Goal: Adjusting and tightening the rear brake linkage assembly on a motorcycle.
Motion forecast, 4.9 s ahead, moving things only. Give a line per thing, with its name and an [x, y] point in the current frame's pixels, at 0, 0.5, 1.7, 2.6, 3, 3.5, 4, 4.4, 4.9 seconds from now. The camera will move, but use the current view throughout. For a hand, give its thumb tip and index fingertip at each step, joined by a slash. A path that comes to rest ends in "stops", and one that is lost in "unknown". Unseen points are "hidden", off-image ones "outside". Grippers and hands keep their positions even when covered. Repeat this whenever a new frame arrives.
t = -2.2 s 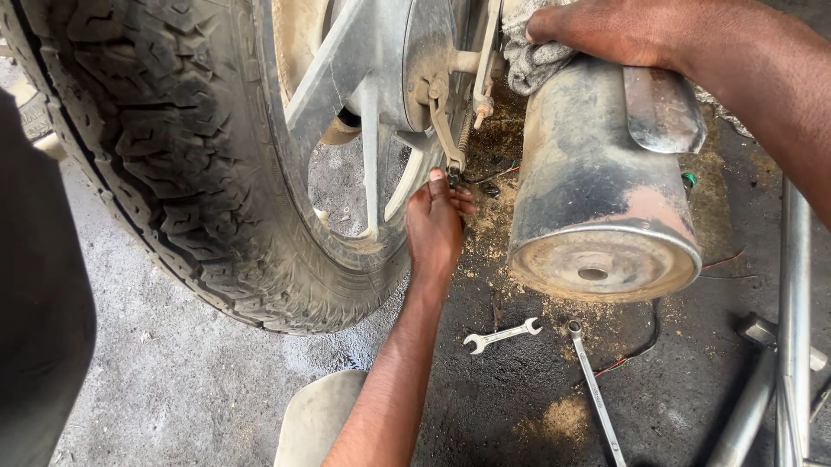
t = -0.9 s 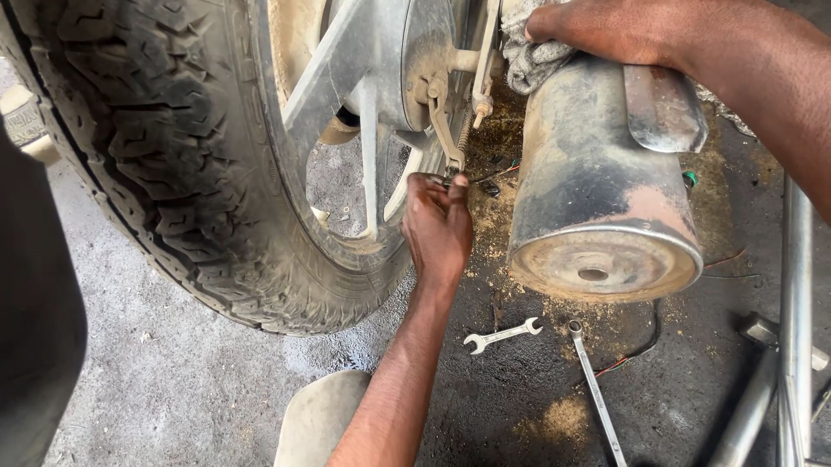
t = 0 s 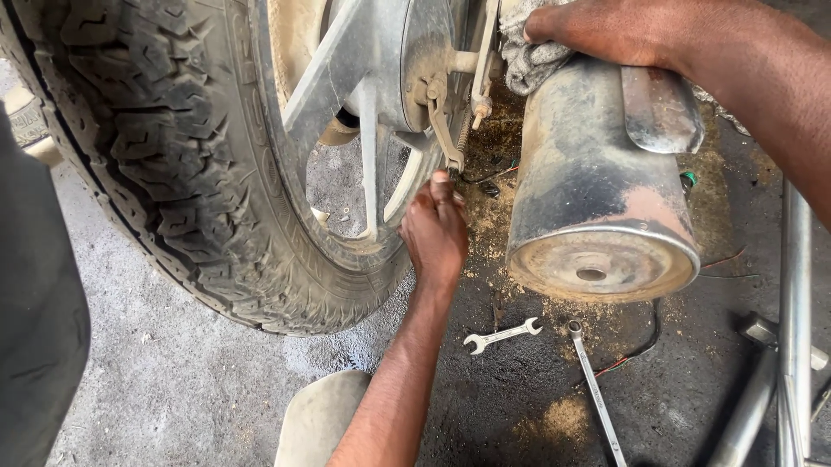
grey cloth rag: [527, 57] [527, 55] [535, 55] [527, 56] [523, 53] [532, 33] outside [729, 81] [544, 402]
left hand: [442, 180]/[450, 197] [437, 181]/[456, 202] [448, 178]/[453, 197] [422, 178]/[443, 184] [435, 149]/[466, 163] [428, 164]/[449, 180] [429, 161]/[457, 174] [415, 172]/[447, 187] [438, 170]/[454, 171]
right hand: [538, 26]/[554, 29] [538, 29]/[566, 25] [540, 26]/[563, 31] [532, 29]/[560, 33] [531, 22]/[553, 29] [522, 21]/[540, 4] outside [627, 187]/[627, 169] [508, 270]/[518, 266]

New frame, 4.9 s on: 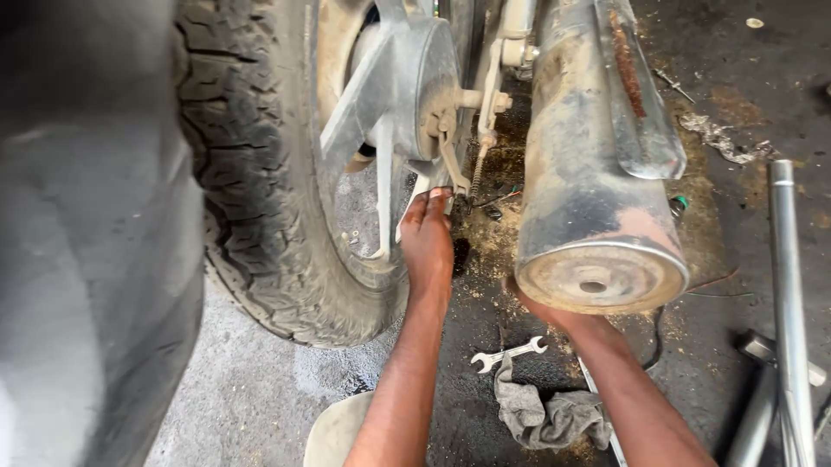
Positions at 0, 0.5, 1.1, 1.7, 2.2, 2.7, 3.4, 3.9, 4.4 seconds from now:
small metal barrel pin: hidden [464, 190] [461, 187] [485, 187] [460, 215] [465, 211] [478, 204] stops
left hand: [434, 194]/[450, 195] [436, 188]/[454, 197] [438, 198]/[451, 194] [432, 225]/[436, 215] [438, 218]/[437, 211] [456, 223]/[451, 214] [473, 227]/[473, 223] [467, 222]/[464, 214] [470, 221]/[459, 212]
right hand: [503, 287]/[514, 284] [474, 216]/[482, 196] [467, 200]/[472, 183] [487, 197]/[489, 188] [467, 226]/[472, 212] [470, 215]/[476, 208] [482, 207]/[487, 201] stops

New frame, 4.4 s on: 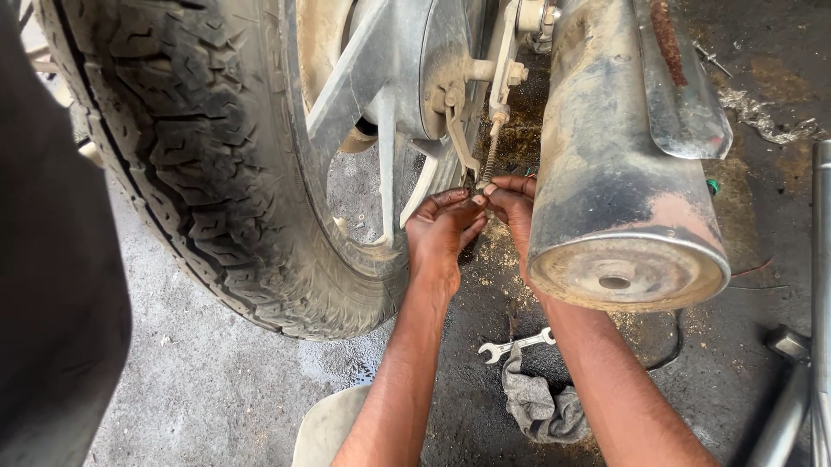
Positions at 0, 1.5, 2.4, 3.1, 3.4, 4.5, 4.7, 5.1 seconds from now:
left hand: [477, 206]/[466, 196] [466, 205]/[485, 215] [485, 202]/[482, 214] [481, 202]/[482, 207] [469, 206]/[490, 217] [475, 200]/[492, 216] [486, 204]/[472, 211] [477, 211]/[491, 218]

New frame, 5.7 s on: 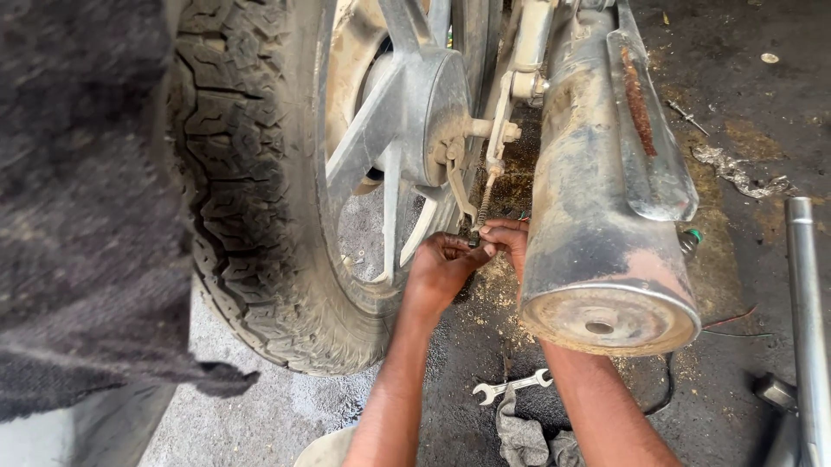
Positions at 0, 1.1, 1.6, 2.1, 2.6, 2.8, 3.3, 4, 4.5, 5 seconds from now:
brake rod with spring: [486, 201] [478, 205] [478, 202] [476, 205] [472, 204] [470, 206] [466, 208] [472, 204] [500, 197] [515, 155]
small dark adjuster nut: [474, 240] [466, 240] [466, 239] [466, 241] [460, 240] [458, 244] [457, 246] [453, 245] hidden hidden
left hand: [485, 248]/[469, 254] [473, 247]/[475, 267] [473, 247]/[467, 257] [470, 249]/[460, 256] [467, 250]/[449, 255] [466, 251]/[461, 268] [463, 256]/[458, 263] [455, 258]/[457, 265] [486, 304]/[465, 282] [539, 440]/[526, 444]
right hand: [490, 232]/[491, 224] [484, 230]/[485, 225] [484, 231]/[481, 226] [484, 238]/[488, 232] [480, 238]/[480, 236] [482, 233]/[488, 228] [471, 240]/[472, 237] [470, 232]/[478, 220] [502, 231]/[497, 226] [584, 266]/[567, 254]

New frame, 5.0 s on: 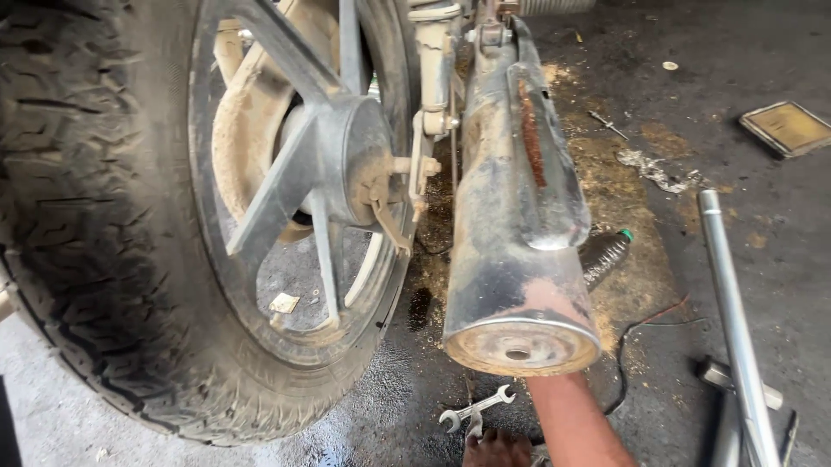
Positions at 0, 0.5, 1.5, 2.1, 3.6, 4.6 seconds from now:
grey cloth rag: [535, 455] [535, 455] [580, 365] [600, 343] [560, 412] [493, 299]
brake rod with spring: [454, 175] [420, 234] [420, 234] [420, 234] [420, 234] hidden
left hand: [522, 448]/[511, 453] [535, 442]/[525, 437] [510, 346]/[548, 350] [516, 363]/[575, 363] [527, 375]/[557, 379] [501, 335]/[444, 289]
right hand: [541, 271]/[524, 261] [590, 286]/[571, 275] [585, 338]/[567, 324] [605, 327]/[588, 330] outside/[575, 455] [456, 425]/[452, 421]

